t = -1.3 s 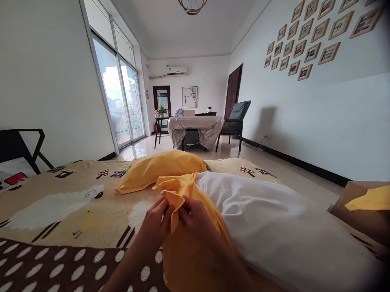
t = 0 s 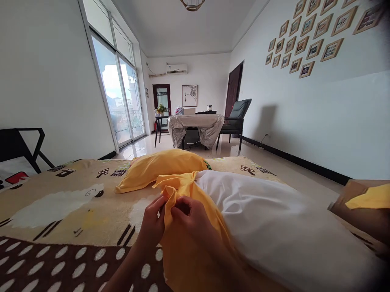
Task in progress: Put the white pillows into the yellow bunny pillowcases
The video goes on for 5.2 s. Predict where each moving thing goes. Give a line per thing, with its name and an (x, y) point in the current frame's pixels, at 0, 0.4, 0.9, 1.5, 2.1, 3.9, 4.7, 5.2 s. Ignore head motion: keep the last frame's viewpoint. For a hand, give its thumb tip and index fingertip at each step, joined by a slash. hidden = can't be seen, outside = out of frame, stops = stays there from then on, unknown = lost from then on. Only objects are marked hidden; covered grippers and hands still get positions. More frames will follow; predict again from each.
yellow bunny pillowcase: (186, 238) (184, 236) (184, 237) (186, 239) (184, 235) (181, 233) (168, 226) (174, 216)
left hand: (172, 202)/(172, 209) (171, 203)/(175, 203) (168, 200)/(168, 209) (173, 204)/(172, 211) (164, 197)/(169, 194) (133, 193)/(135, 193) (126, 192)/(126, 189) (122, 191)/(125, 187)
right hand: (172, 208)/(173, 213) (172, 203)/(177, 208) (173, 203)/(174, 207) (169, 210)/(171, 214) (173, 204)/(173, 207) (212, 235)/(224, 245) (179, 227)/(181, 217) (186, 196)/(188, 201)

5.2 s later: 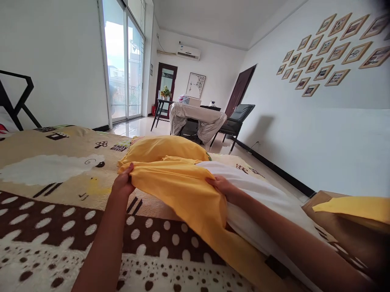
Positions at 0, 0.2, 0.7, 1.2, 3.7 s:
yellow bunny pillowcase: (188, 195) (190, 194) (176, 190) (179, 185) (181, 199)
left hand: (136, 165)/(138, 162) (135, 166)/(138, 162) (138, 163)/(136, 161) (137, 166)/(135, 165) (162, 178)/(160, 179)
right hand: (202, 179)/(200, 184) (209, 179)/(211, 184) (178, 202)/(183, 196) (185, 200)/(182, 206) (225, 152)/(224, 149)

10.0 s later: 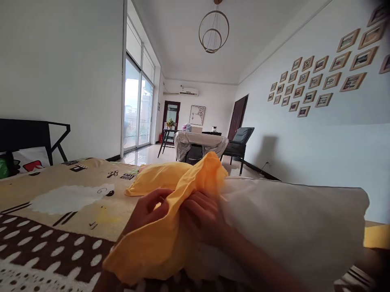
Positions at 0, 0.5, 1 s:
yellow bunny pillowcase: (171, 227) (179, 221) (173, 225)
white pillow: (283, 227) (266, 224) (271, 224)
left hand: (174, 205)/(175, 198) (183, 200)/(184, 200) (167, 192)/(168, 197)
right hand: (184, 211)/(179, 213) (183, 194)/(183, 198) (179, 215)/(186, 219)

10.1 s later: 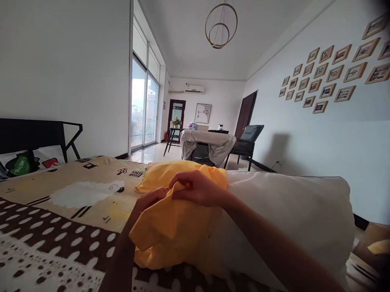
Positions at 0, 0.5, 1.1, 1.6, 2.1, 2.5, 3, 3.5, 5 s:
yellow bunny pillowcase: (180, 223) (184, 225) (185, 217) (185, 220) (183, 214) (185, 217) (184, 215) (184, 216) (182, 218)
left hand: (165, 195)/(162, 208) (168, 193)/(164, 200) (162, 201)/(162, 195) (166, 193)/(165, 197) (163, 186)/(160, 196) (162, 187)/(162, 190) (160, 187)/(157, 202) (168, 190)/(166, 191) (165, 190)/(160, 191)
right hand: (172, 196)/(171, 191) (172, 204)/(172, 205) (178, 181)/(192, 184) (176, 181)/(181, 189) (188, 161)/(192, 169) (172, 179)/(173, 173) (176, 171)/(185, 171) (179, 179)/(190, 177) (169, 189)/(173, 187)

